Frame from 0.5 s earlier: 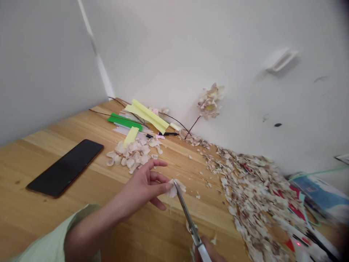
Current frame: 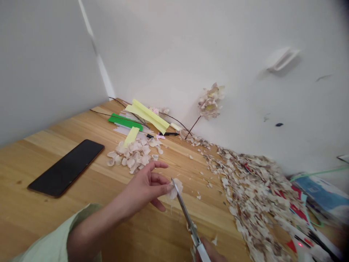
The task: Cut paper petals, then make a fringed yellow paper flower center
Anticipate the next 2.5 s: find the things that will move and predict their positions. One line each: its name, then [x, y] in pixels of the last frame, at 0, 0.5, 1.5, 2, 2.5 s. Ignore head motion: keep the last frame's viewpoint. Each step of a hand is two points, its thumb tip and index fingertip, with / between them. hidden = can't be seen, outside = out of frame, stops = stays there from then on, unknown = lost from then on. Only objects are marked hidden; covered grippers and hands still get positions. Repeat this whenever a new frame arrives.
silver scissors: hidden [197, 228] [159, 234] [188, 224] [215, 215]
pale pink paper petal: [175, 188] [166, 175] [156, 160] [158, 165] hidden
left hand: [177, 186]/[168, 167] [167, 175]/[161, 160] [158, 166]/[149, 155] [162, 171]/[155, 158] [155, 172]/[154, 157]

